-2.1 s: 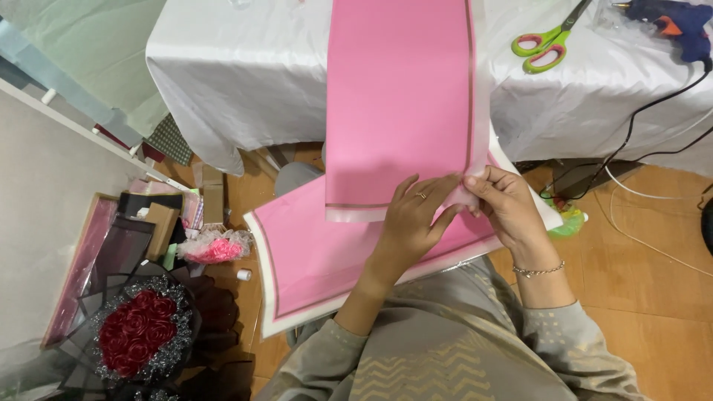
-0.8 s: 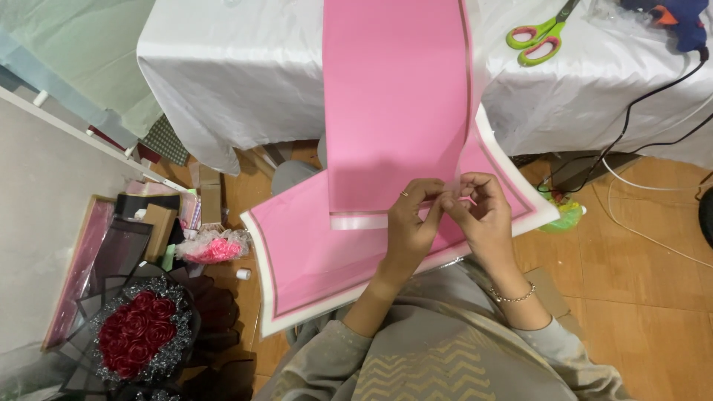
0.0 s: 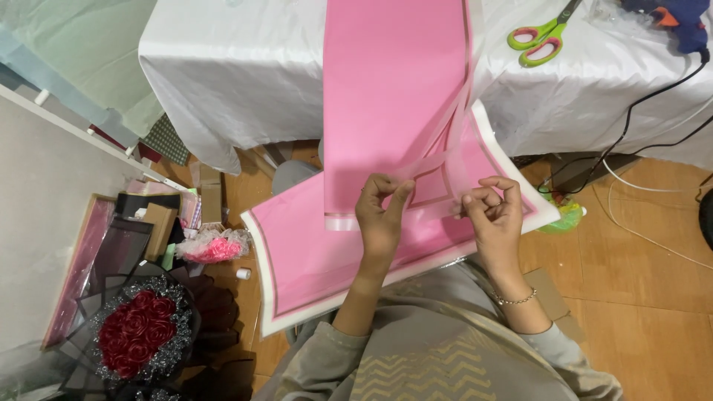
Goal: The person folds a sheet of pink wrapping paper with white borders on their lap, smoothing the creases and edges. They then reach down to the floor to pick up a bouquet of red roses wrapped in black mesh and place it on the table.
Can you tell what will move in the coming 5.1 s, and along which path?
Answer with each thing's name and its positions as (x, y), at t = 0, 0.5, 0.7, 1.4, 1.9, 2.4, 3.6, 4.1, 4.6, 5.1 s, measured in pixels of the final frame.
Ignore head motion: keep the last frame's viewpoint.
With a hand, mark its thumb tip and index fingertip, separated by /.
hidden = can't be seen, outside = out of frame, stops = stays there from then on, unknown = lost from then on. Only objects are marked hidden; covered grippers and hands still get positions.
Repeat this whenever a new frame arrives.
folded pink wrapping sheet with white border: (396, 95) (399, 96) (400, 98) (403, 91) (420, 76) (428, 48) (413, 72) stops
plastic pack of pink wrapping paper: (407, 239) (407, 239) (407, 239) (407, 239) (407, 239) (407, 239) (359, 227) (304, 272) (174, 273) (101, 232)
left hand: (412, 184)/(398, 192) (434, 198)/(417, 202) (453, 219)/(443, 215) (345, 198)/(339, 187) (354, 179)/(362, 169) (384, 155)/(395, 171) (405, 257)/(429, 234) (262, 315)/(288, 285) (149, 315)/(162, 291) (118, 304)/(131, 289)
right hand: (467, 197)/(483, 182) (469, 195)/(475, 154) (475, 168)/(467, 153) (447, 140)/(462, 125) (493, 94)/(503, 64) (555, 141)/(547, 133) (439, 255)/(453, 199) (413, 224)/(405, 208) (287, 198)/(275, 198) (195, 149)/(203, 151)

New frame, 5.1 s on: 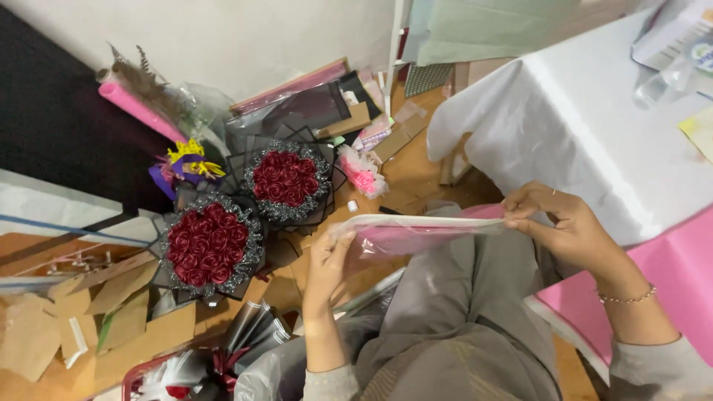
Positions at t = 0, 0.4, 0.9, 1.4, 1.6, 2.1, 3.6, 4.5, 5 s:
plastic pack of pink wrapping paper: (423, 232) (442, 218) (453, 205) (437, 214) (429, 217) (398, 240) (338, 255) (334, 72) (301, 111)
left hand: (352, 234)/(363, 229) (374, 234)/(385, 233) (373, 225)/(376, 206) (369, 244)/(381, 240) (349, 235)/(367, 238) (337, 231)/(356, 243) (242, 88)/(265, 107) (299, 195)/(314, 197) (273, 225)/(287, 225)
right hand: (510, 222)/(509, 226) (544, 198)/(546, 196) (548, 182)/(557, 183) (516, 204)/(520, 201) (517, 209)/(516, 210) (463, 233)/(462, 208) (397, 255)/(368, 282) (311, 65)/(312, 64) (312, 111)/(318, 119)

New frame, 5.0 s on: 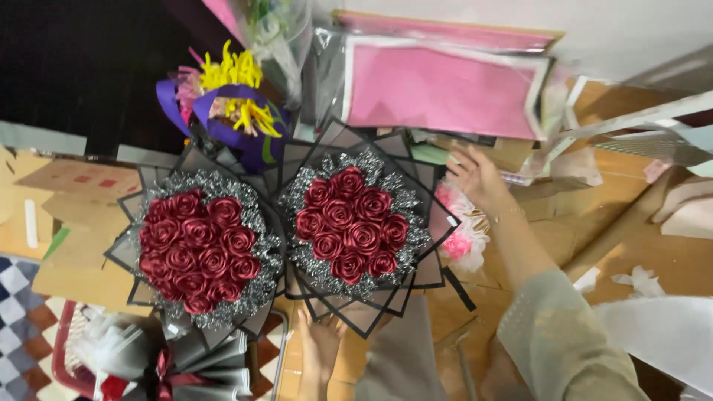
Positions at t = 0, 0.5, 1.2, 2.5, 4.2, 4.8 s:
smaller red rose bouquet in black mesh: (350, 225) (351, 218) (384, 220) (384, 224) (383, 234) (383, 234)
left hand: (298, 308)/(321, 292) (325, 284)/(315, 272) (351, 287)/(348, 281) (329, 246)/(318, 224) outside unknown
right hand: (467, 146)/(463, 147) (443, 198)/(430, 200) (461, 223)/(461, 218) (461, 236)/(465, 226) unknown

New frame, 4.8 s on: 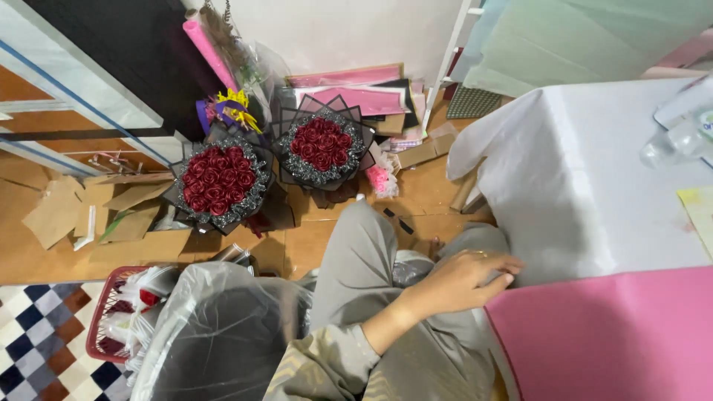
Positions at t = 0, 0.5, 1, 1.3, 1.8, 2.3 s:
folded pink wrapping sheet with white border: (618, 338) (683, 346) (674, 366) (663, 371) (656, 358) outside
left hand: (510, 276)/(523, 269) (661, 383)/(681, 371) (640, 303)/(656, 272) (606, 311)/(595, 299) outside outside

